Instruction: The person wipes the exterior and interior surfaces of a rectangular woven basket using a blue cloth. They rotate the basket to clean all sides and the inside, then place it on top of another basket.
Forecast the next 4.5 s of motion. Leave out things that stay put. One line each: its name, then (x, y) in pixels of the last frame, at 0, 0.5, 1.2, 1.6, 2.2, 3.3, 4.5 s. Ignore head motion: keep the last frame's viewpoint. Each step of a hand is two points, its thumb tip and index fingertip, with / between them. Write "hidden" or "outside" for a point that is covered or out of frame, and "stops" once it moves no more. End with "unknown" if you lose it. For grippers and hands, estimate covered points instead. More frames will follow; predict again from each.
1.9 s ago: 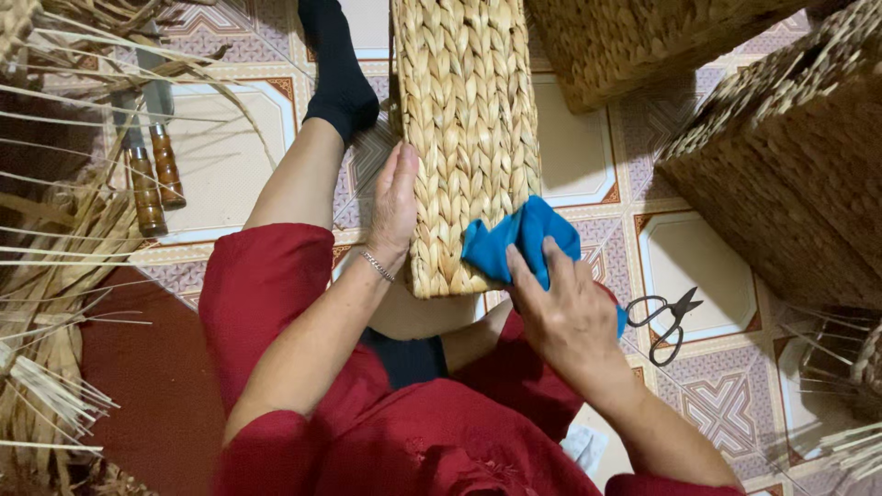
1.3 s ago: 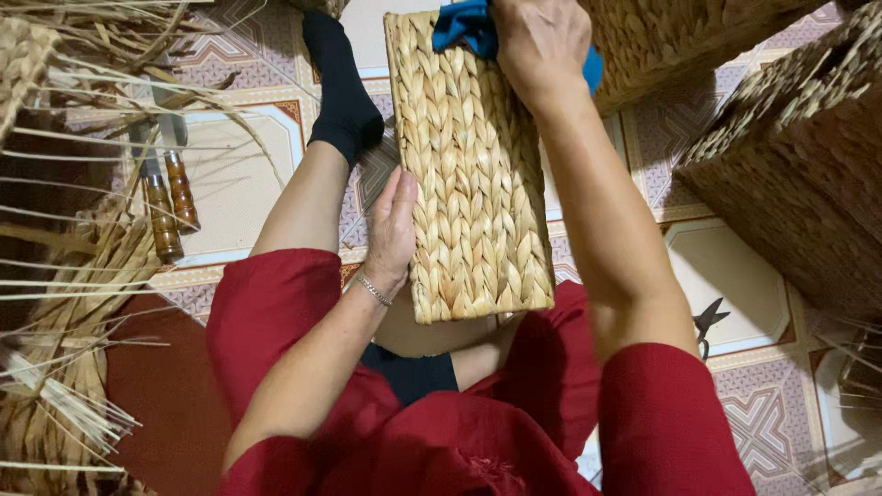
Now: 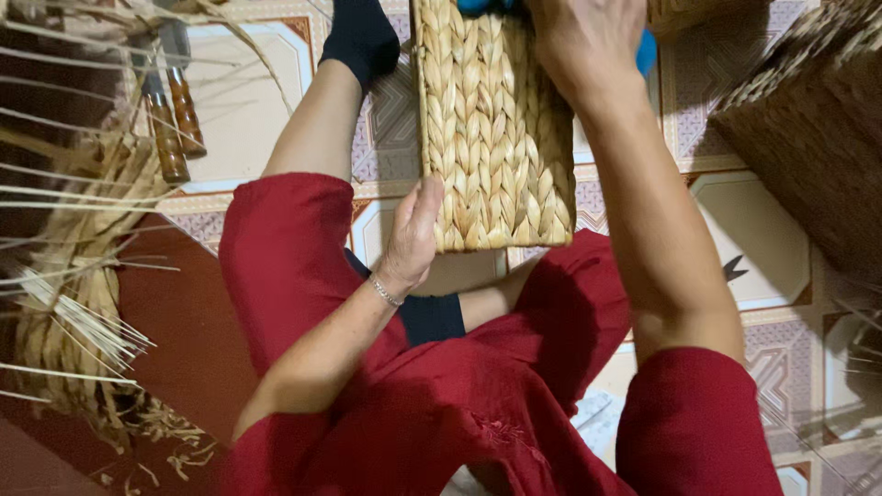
rectangular woven basket with handle slots: (493, 99) (501, 82) (496, 84) (502, 77) (493, 82) (492, 81) (482, 90)
blue cloth: (565, 14) (518, 213) (495, 170) (505, 151) outside hidden outside
left hand: (428, 179)/(455, 173) (430, 177)/(454, 168) (416, 176)/(442, 162) (439, 188)/(442, 163) (432, 185)/(456, 204) (439, 187)/(458, 169) (428, 186)/(449, 169)
right hand: (554, 25)/(547, 24) (524, 234)/(492, 203) (492, 216)/(459, 172) (497, 166)/(479, 145) (495, 8)/outside unknown

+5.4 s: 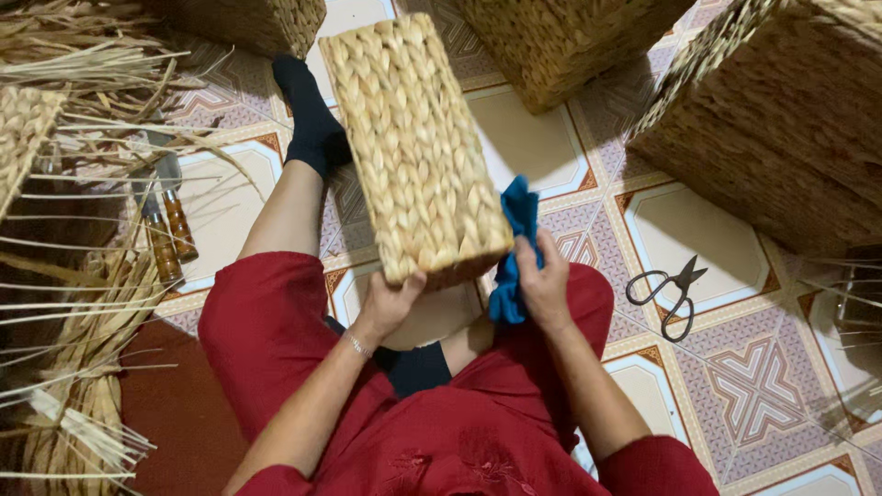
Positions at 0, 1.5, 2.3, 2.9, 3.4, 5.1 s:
rectangular woven basket with handle slots: (416, 152) (436, 129) (433, 115) (437, 63) (422, 96) (434, 99)
blue cloth: (515, 248) (430, 29) outside (440, 160) (434, 15) (525, 27)
left hand: (422, 276)/(418, 257) (386, 190)/(413, 196) (382, 171)/(420, 177) (361, 112)/(408, 135) (351, 124)/(402, 148) (373, 145)/(420, 161)
right hand: (520, 242)/(518, 239) (464, 32)/(446, 22) (450, 9)/outside (449, 181)/(431, 173) (441, 65)/(421, 42) outside

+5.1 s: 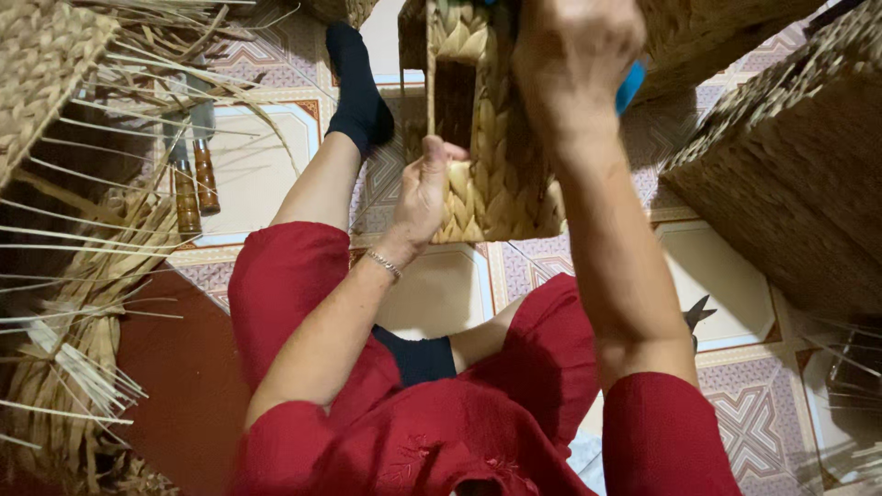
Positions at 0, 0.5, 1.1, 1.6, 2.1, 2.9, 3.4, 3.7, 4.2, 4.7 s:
rectangular woven basket with handle slots: (496, 110) (505, 84) (497, 142) (516, 86) (493, 107) (496, 62) (499, 122) (503, 172) (475, 198) (465, 196)
blue cloth: (606, 62) (472, 225) (521, 19) (492, 179) (655, 93) (618, 105) (624, 116) (541, 108) (513, 112) (560, 135)
left hand: (431, 145)/(466, 165) (416, 111)/(463, 135) (440, 183)/(460, 208) (417, 118)/(462, 145) (414, 121)/(452, 151) (500, 104)/(509, 101) (368, 104)/(422, 75) (340, 186)/(383, 153) (344, 265)/(391, 229) (338, 266)/(397, 237)
right hand: (558, 1)/outside (462, 254)/(452, 240) (547, 17)/(538, 21) (478, 223)/(470, 210) (581, 29)/(568, 19) (630, 96)/(628, 91) (611, 120)/(630, 105) (535, 137)/(550, 109) (485, 151)/(494, 132) (549, 166)/(549, 144)

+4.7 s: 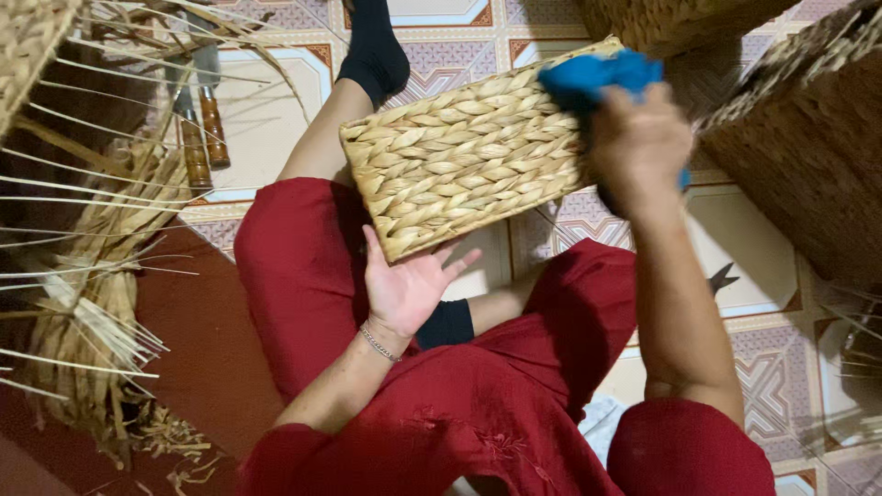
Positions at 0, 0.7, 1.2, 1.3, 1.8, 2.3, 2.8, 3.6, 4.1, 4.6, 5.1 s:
blue cloth: (604, 85) (617, 83) (375, 214) (395, 197) (547, 139) (549, 144) (394, 182) (534, 99) (538, 114) (414, 200) (672, 117)
left hand: (363, 224)/(422, 194) (427, 234)/(386, 159) (369, 157)/(336, 111) (369, 155)/(340, 109) (343, 147)/(342, 112) (351, 155)/(342, 115) (338, 149)/(329, 109) (346, 152)/(337, 112) stops
right hand: (588, 121)/(591, 95) (599, 112)/(618, 83) (392, 248)/(368, 218) (421, 230)/(397, 203) (540, 176)/(538, 146) (575, 179)/(556, 153) (391, 223)/(379, 204) (529, 141)/(528, 122) (553, 148)/(545, 118) (428, 234)/(415, 204) (660, 147)/(665, 124)

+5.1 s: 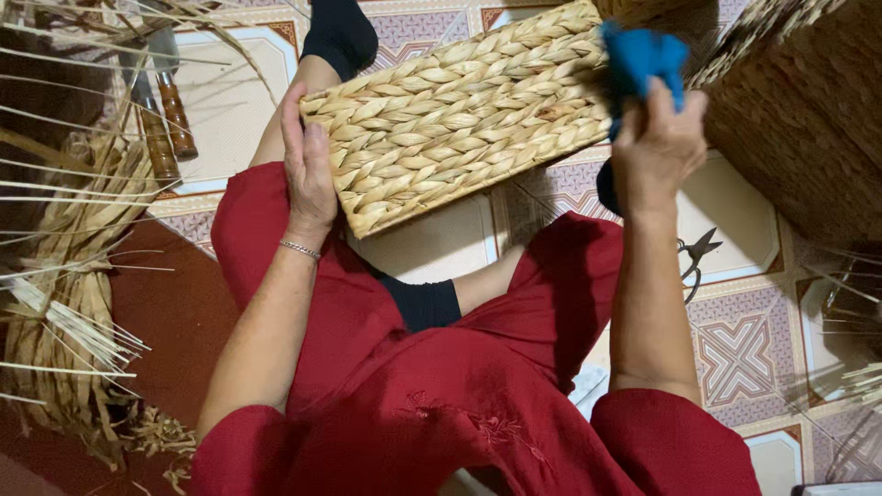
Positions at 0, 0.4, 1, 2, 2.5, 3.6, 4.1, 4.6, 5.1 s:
rectangular woven basket with handle slots: (466, 117) (463, 121) (465, 124) (464, 121) (473, 112) (469, 116) (473, 110) (464, 125) (466, 152)
blue cloth: (641, 76) (374, 211) (595, 111) (485, 150) (512, 112) (594, 6) (342, 112) (601, 28) (641, 174)
left hand: (312, 128)/(300, 87) (303, 133)/(295, 92) (310, 130)/(296, 89) (311, 130)/(296, 88) (359, 150)/(306, 87) (379, 169)/(310, 88) (367, 174)/(309, 99) (365, 173)/(305, 96) (361, 204)/(342, 157)
right hand: (631, 108)/(634, 84) (390, 249)/(366, 223) (577, 155)/(578, 127) (479, 203)/(468, 168) (537, 141)/(527, 111) (600, 13)/(594, 3) (335, 161)/(328, 146) (599, 31)/(598, 11) (615, 116)/(609, 104)

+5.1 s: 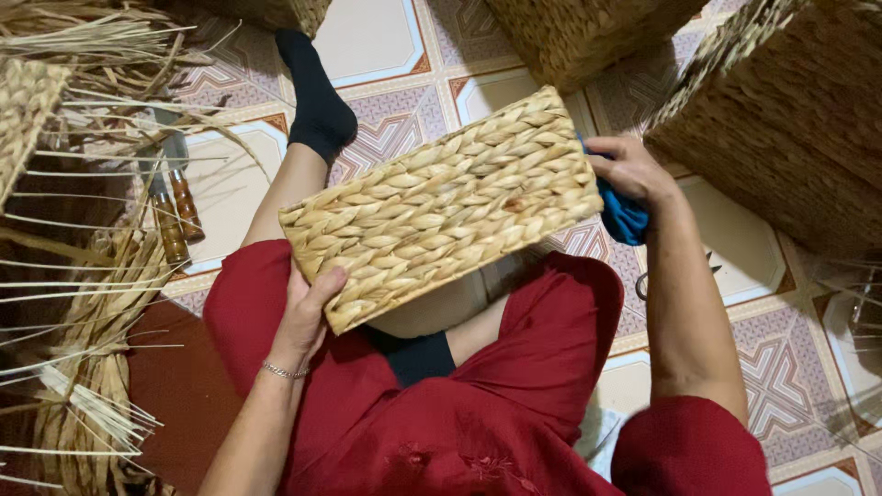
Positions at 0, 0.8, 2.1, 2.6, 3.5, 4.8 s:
rectangular woven basket with handle slots: (441, 209) (464, 182) (382, 258) (380, 256) (392, 262) (342, 204)
blue cloth: (620, 209) (422, 175) (397, 155) (377, 149) (444, 164) (459, 125)
left hand: (339, 272)/(324, 229) (312, 197)/(311, 176) (287, 257)/(270, 194) (272, 241)/(254, 182) (299, 238)/(299, 184) (216, 178)/(207, 156)
right hand: (584, 159)/(578, 147) (445, 234)/(417, 201) (430, 198)/(379, 180) (403, 184)/(366, 154) (472, 185)/(472, 156) (450, 136)/(446, 111)

